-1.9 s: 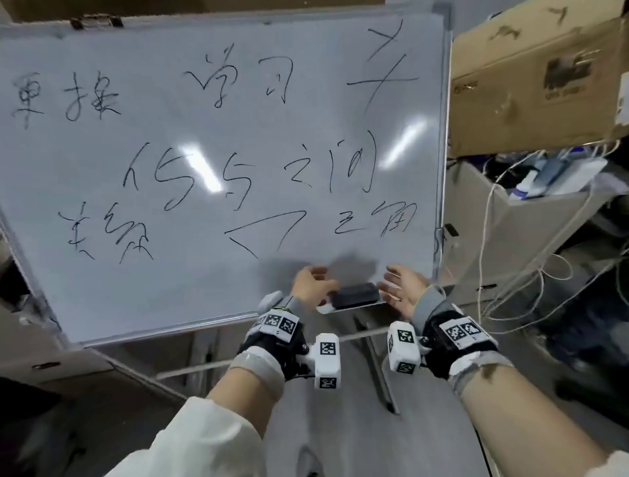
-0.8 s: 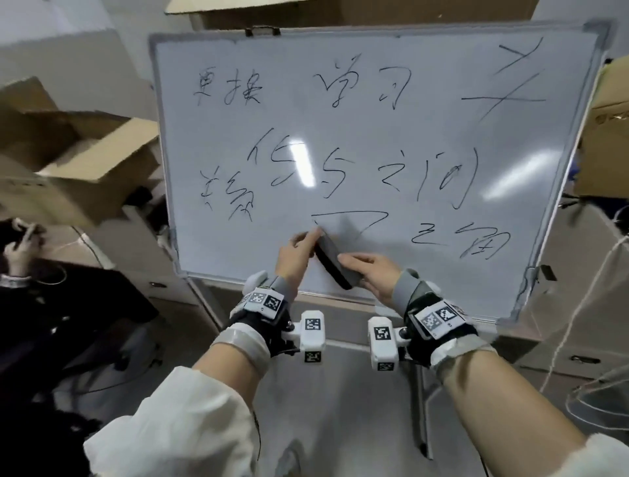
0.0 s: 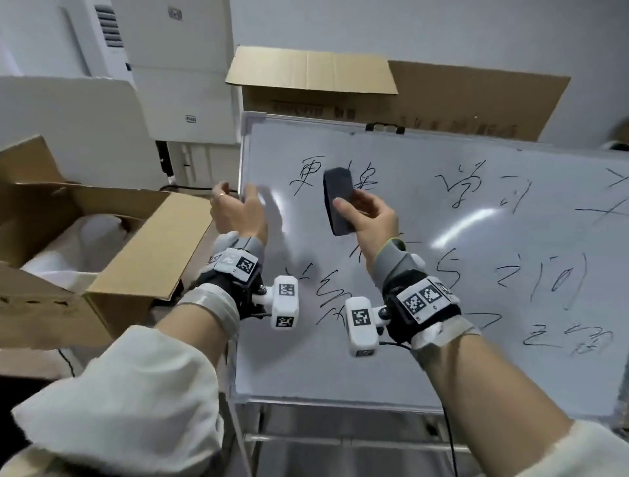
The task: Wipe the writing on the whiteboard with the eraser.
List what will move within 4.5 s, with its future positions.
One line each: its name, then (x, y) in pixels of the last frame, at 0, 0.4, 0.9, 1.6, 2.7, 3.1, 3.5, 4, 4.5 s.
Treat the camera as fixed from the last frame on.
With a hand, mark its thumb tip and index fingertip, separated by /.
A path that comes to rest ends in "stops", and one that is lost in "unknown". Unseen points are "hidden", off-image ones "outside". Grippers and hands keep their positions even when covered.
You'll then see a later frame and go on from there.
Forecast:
dark gray whiteboard eraser: (340, 201) (327, 154) (328, 173) (335, 184) (310, 207) (283, 295) (300, 269) (306, 278) (336, 259)
left hand: (246, 186)/(228, 184) (224, 163)/(242, 194) (227, 167)/(243, 196) (226, 171)/(243, 197) (217, 228)/(235, 243) (223, 261)/(240, 271) (222, 279)/(241, 286) (224, 294)/(237, 297) (223, 299)/(239, 302)
right hand: (336, 202)/(350, 194) (314, 159)/(336, 143) (313, 180)/(337, 166) (323, 188)/(348, 178) (300, 222)/(315, 200) (276, 316)/(286, 291) (293, 287)/(305, 261) (300, 297)/(310, 270) (330, 276)/(341, 249)

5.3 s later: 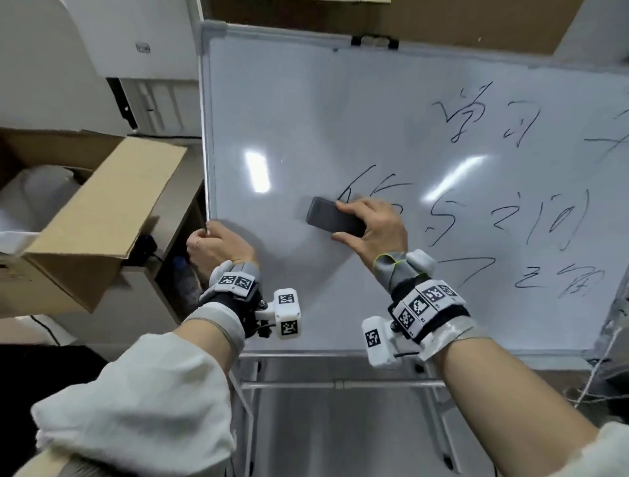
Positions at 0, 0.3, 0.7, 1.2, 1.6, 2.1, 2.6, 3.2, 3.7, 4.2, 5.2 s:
dark gray whiteboard eraser: (337, 218) (364, 148) (358, 217) (381, 228) (396, 199) (451, 131) (426, 104) (482, 83) (483, 110) (570, 97) (531, 142)
left hand: (207, 225)/(209, 232) (254, 152)/(213, 141) (285, 181)/(243, 174) (315, 207)/(273, 207) (321, 201)/(280, 201) (370, 137)/(318, 129) (369, 108)/(318, 99) (382, 109)/(334, 98) (398, 109)/(346, 99) (451, 97)/(397, 83) (456, 115)/(422, 102)
right hand: (333, 237)/(341, 206) (361, 167)/(371, 132) (357, 238)/(357, 208) (383, 250)/(383, 221) (394, 220)/(400, 191) (443, 150)/(460, 124) (416, 124)/(430, 98) (467, 97)/(489, 79) (471, 127)/(488, 101) (549, 105)/(577, 94) (528, 156)/(532, 126)

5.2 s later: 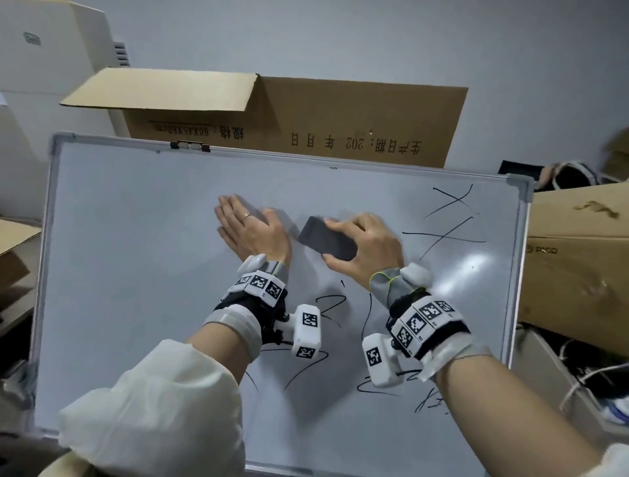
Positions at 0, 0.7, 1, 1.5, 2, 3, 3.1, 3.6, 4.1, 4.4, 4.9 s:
dark gray whiteboard eraser: (329, 240) (460, 197) (441, 204) (424, 228) (423, 224) (447, 242) (416, 272) (471, 225) (463, 193) (431, 215) (413, 323)
left hand: (260, 211)/(226, 198) (341, 207)/(301, 185) (355, 216)/(313, 197) (358, 223)/(316, 205) (355, 220)/(317, 201) (352, 235)/(316, 217) (350, 239)/(316, 221) (350, 234)/(317, 214) (346, 217)/(315, 195) (342, 223)/(308, 201) (334, 295)/(302, 275)
right hand: (327, 255)/(330, 224) (445, 207)/(470, 191) (432, 219)/(451, 198) (422, 243)/(431, 214) (420, 241)/(429, 208) (440, 257)/(456, 229) (414, 287)/(420, 256) (457, 235)/(480, 211) (448, 206)/(468, 185) (421, 231)/(437, 199) (409, 338)/(413, 304)

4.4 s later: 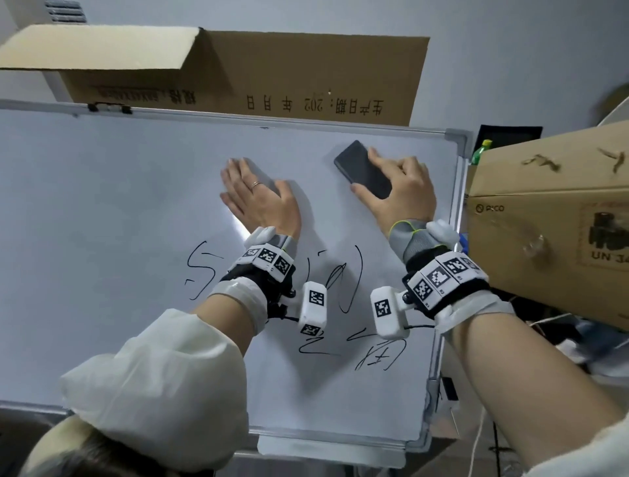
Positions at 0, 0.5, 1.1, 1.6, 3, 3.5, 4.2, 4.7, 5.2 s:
dark gray whiteboard eraser: (365, 171) (348, 282) (369, 321) (400, 332) (318, 326) (306, 307) (295, 253) (232, 358) (198, 366)
left hand: (275, 183)/(239, 160) (269, 258)/(236, 239) (276, 358)/(261, 351) (287, 383)/(262, 379) (226, 374)/(217, 375) unknown
right hand: (354, 188)/(370, 154) (343, 297)/(348, 263) (367, 338)/(374, 306) (396, 349)/(409, 319) (316, 346)/(322, 313) (305, 323)/(310, 292) (292, 270)/(304, 241) (233, 378)/(235, 347) (202, 383)/(205, 352)

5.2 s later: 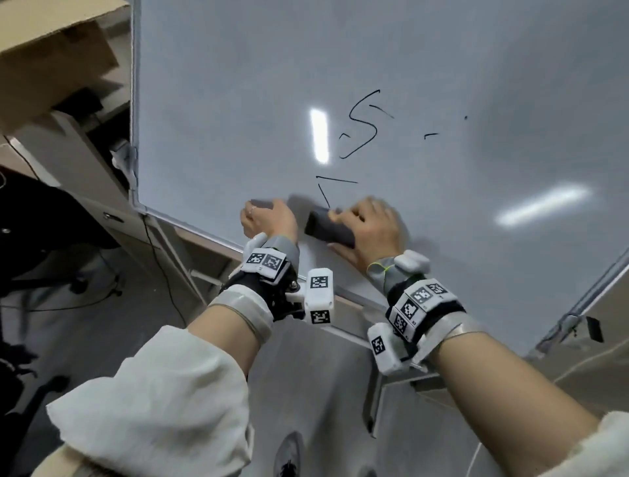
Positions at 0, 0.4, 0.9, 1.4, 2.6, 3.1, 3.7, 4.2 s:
dark gray whiteboard eraser: (332, 230) (319, 163) (356, 110) (350, 130) (416, 136) (375, 189) (426, 238) (411, 334)
left hand: (267, 203)/(254, 203) (254, 177)/(254, 181) (255, 167)/(231, 176) (268, 142)/(235, 148) (288, 159)/(257, 160) (311, 172)/(283, 162) (333, 220)/(304, 207) (345, 278)/(333, 269)
right hand: (332, 246)/(342, 219) (316, 183)/(329, 150) (348, 135)/(365, 103) (346, 148)/(361, 114) (404, 154)/(429, 127) (365, 207)/(382, 179) (417, 254)/(436, 227) (414, 326)/(406, 309)

